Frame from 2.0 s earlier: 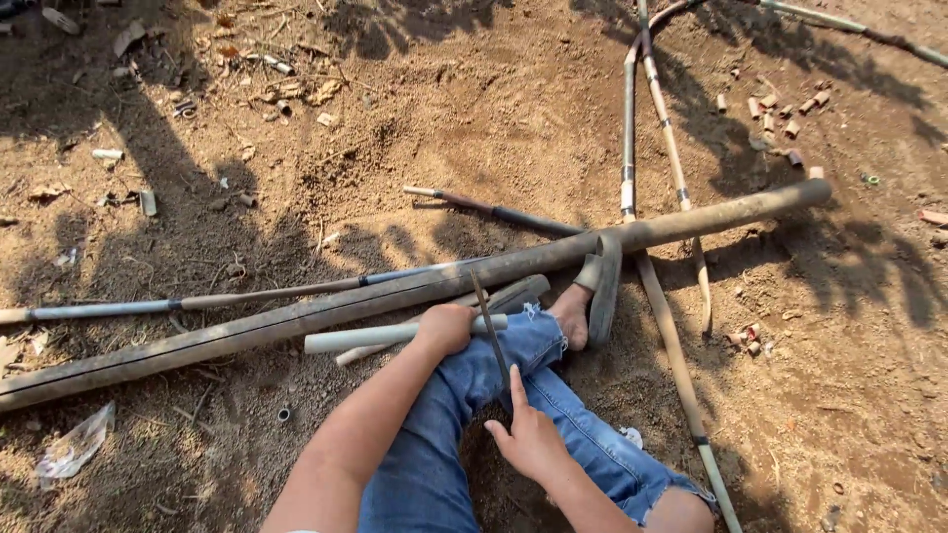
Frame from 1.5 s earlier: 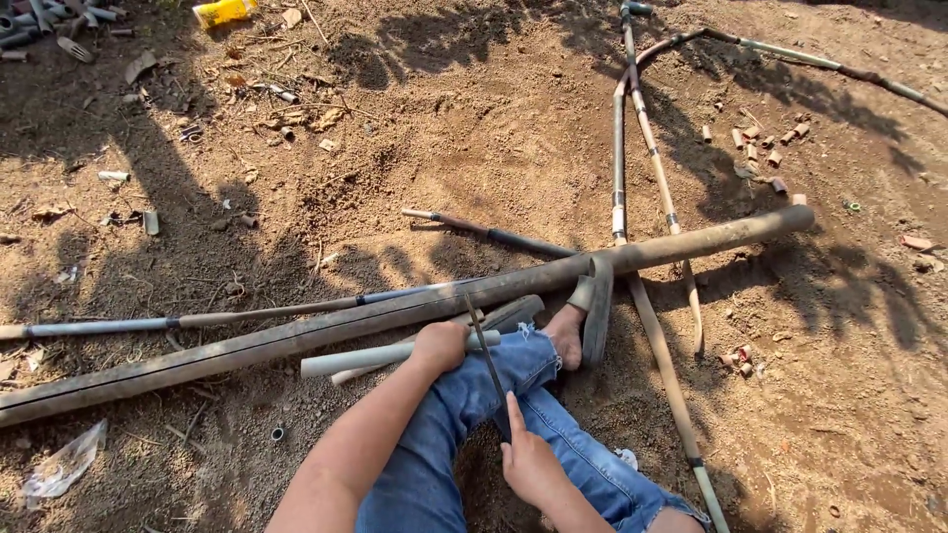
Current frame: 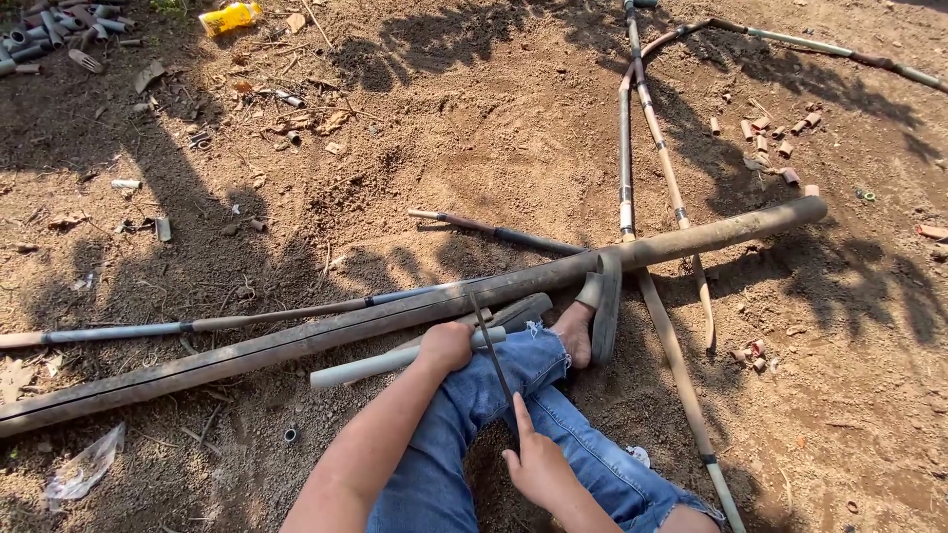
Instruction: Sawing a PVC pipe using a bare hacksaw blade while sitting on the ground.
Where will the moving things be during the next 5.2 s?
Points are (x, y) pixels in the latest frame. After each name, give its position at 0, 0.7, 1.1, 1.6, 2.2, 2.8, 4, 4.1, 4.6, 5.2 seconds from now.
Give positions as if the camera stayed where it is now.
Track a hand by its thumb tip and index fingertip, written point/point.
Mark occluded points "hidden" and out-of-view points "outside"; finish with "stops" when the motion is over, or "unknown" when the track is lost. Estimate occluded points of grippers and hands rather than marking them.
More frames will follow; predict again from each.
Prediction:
right hand: (510, 453)/(523, 393) (517, 460)/(534, 398) (510, 452)/(525, 390) (503, 437)/(519, 380) (520, 434)/(524, 385) (519, 432)/(525, 392) (515, 442)/(527, 395) (521, 459)/(533, 411) (512, 452)/(526, 401) (521, 457)/(535, 403)

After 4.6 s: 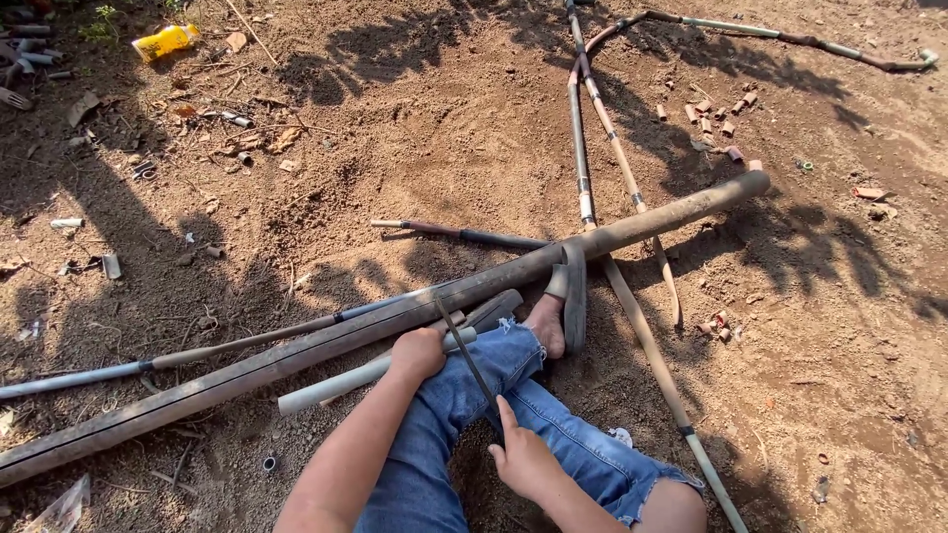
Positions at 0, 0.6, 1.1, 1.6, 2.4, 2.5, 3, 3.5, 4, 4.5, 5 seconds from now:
short light grey PVC pipe: (379, 370) (378, 370) (379, 368) (379, 372) (385, 361) (391, 374) (399, 357) (388, 356) (388, 360) (396, 361) (396, 366)
hacksaw blade with dark grip: (471, 363) (476, 369) (473, 361) (472, 362) (477, 364) (484, 369) (495, 377) (493, 371) (489, 366) (490, 362) (483, 354)
left hand: (437, 353)/(438, 345) (435, 352)/(435, 345) (437, 349)/(438, 345) (438, 348)/(435, 346) (448, 346)/(444, 335) (454, 356)/(446, 343) (468, 347)/(473, 308) (461, 342)/(442, 329) (459, 344)/(439, 330) (464, 349)/(444, 333) (465, 352)/(450, 342)
right hand: (497, 448)/(506, 395) (506, 451)/(515, 396) (497, 446)/(511, 390) (498, 448)/(511, 393) (498, 453)/(509, 401) (507, 451)/(517, 402) (520, 470)/(529, 426) (524, 466)/(524, 417) (518, 452)/(526, 403) (525, 449)/(531, 405) (521, 434)/(516, 394)

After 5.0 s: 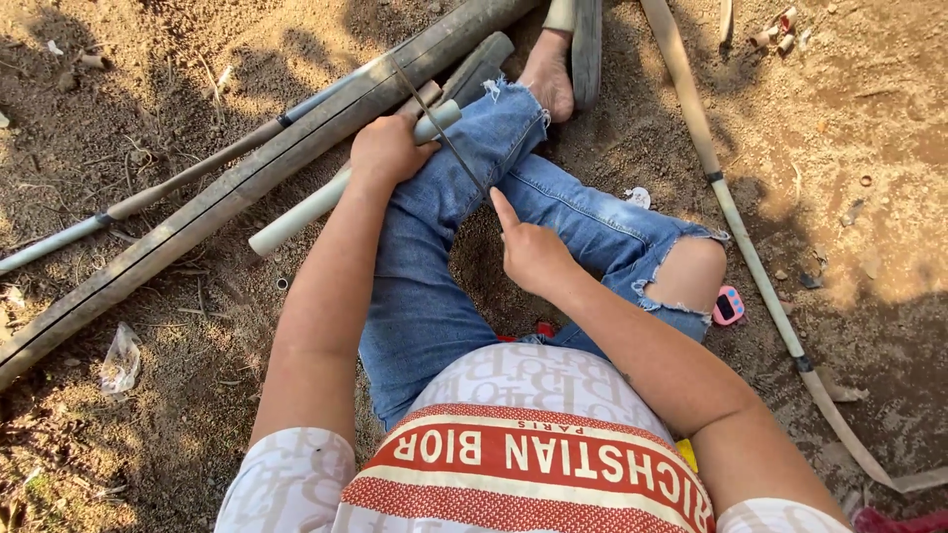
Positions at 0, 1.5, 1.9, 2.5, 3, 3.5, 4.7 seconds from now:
short light grey PVC pipe: (353, 179) (336, 194) (338, 192) (336, 190) (340, 197) (337, 195) (339, 187)
hacksaw blade with dark grip: (452, 147) (443, 164) (443, 159) (433, 151) (446, 168) (447, 167) (442, 158)
left hand: (432, 148)/(412, 138) (421, 153)/(393, 151) (423, 153)/(399, 149) (421, 154)/(398, 147) (418, 149)/(394, 144) (419, 154)/(398, 150) (426, 156)/(406, 151)
right hand: (509, 231)/(499, 188) (488, 246)/(490, 190) (486, 243)/(490, 186) (474, 233)/(478, 176) (491, 256)/(495, 199) (488, 249)/(494, 194) (475, 239)/(484, 179)

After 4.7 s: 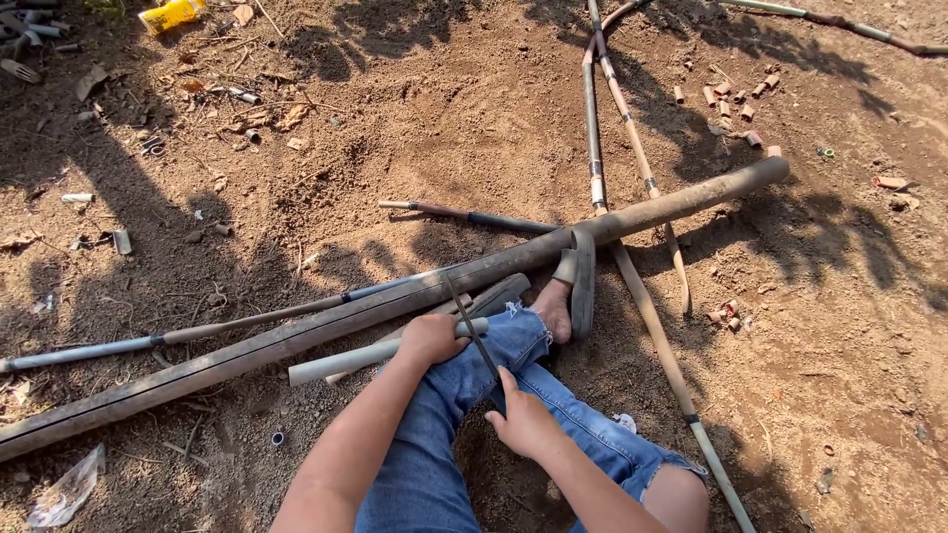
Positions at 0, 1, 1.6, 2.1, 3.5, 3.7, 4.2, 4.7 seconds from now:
hacksaw blade with dark grip: (478, 343) (483, 353) (481, 345) (485, 354) (484, 344) (488, 359) stops
right hand: (494, 416)/(508, 366) (504, 430)/(516, 380) (500, 417)/(512, 368) (506, 436)/(520, 385) (509, 425)/(517, 382) (515, 440)/(525, 399) stops

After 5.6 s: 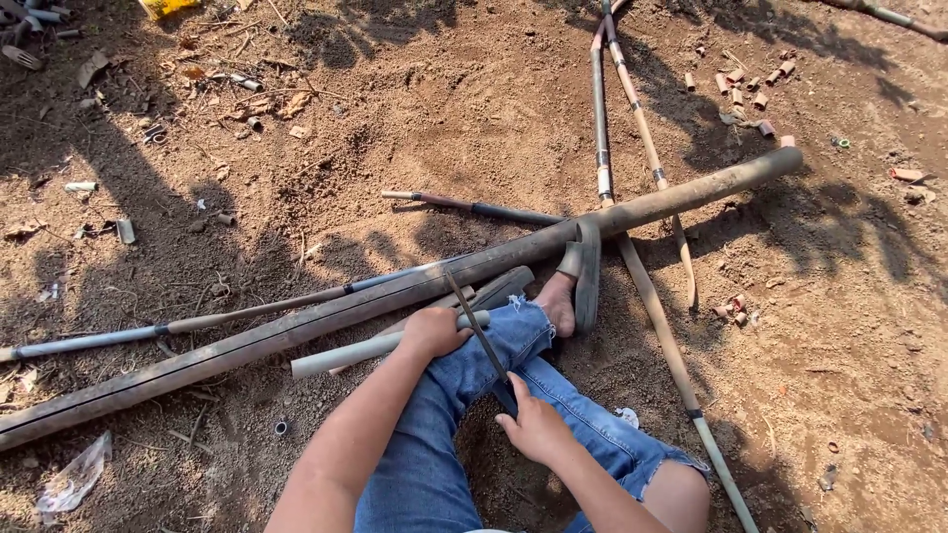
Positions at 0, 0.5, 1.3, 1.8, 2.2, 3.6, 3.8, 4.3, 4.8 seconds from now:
short light grey PVC pipe: (390, 343) (393, 344) (396, 331) (395, 323) (366, 339) (259, 409) (262, 404) (268, 409) (350, 374)
hacksaw blade with dark grip: (483, 341) (512, 372) (538, 391) (532, 404) (524, 408) (465, 401) (466, 399) (495, 380) (497, 379)
left hand: (468, 333)/(448, 329) (470, 329)/(451, 329) (477, 330)/(467, 302) (478, 332)/(458, 321) (477, 344)/(436, 338) (383, 374)/(346, 380) (383, 371)/(348, 377) (394, 381)/(356, 384) (459, 380)/(424, 374)
right hand: (505, 419)/(517, 373) (545, 441)/(553, 407) (564, 472)/(577, 451) (559, 492)/(571, 466) (547, 497)/(560, 468) (509, 475)/(513, 454) (505, 474)/(508, 457) (516, 461)/(514, 444) (508, 471)/(495, 457)

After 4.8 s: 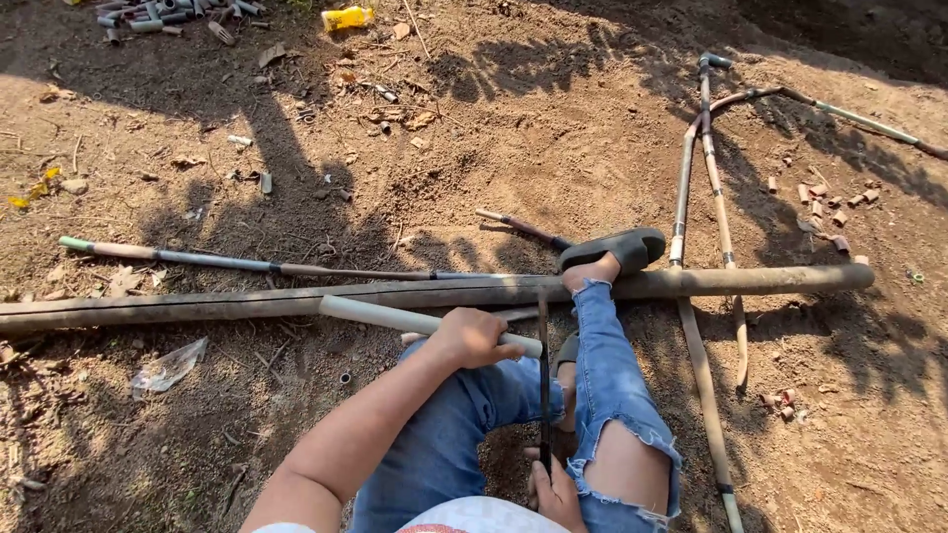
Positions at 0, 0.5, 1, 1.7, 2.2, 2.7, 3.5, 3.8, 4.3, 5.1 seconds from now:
short light grey PVC pipe: (430, 326) (440, 311) (414, 336) (412, 336) (408, 328) (412, 327) (407, 336) stops
hacksaw blade with dark grip: (544, 378) (522, 385) (577, 335) (527, 336) (507, 319) (508, 333) (501, 342) (498, 339) (501, 339) (495, 326)
left hand: (521, 355)/(489, 345) (516, 319)/(490, 312) (492, 318)/(465, 328) (489, 326)/(465, 332) (484, 339)/(462, 327) (485, 332)/(467, 322) (482, 340)/(462, 329) stops
right hand: (537, 463)/(526, 450) (536, 453)/(534, 432) (580, 417)/(576, 399) (539, 402)/(541, 377) (527, 387)/(529, 354) (530, 405)/(529, 369) (508, 416)/(523, 376) (504, 412)/(519, 369) (512, 426)/(529, 372) (497, 402)/(515, 352)

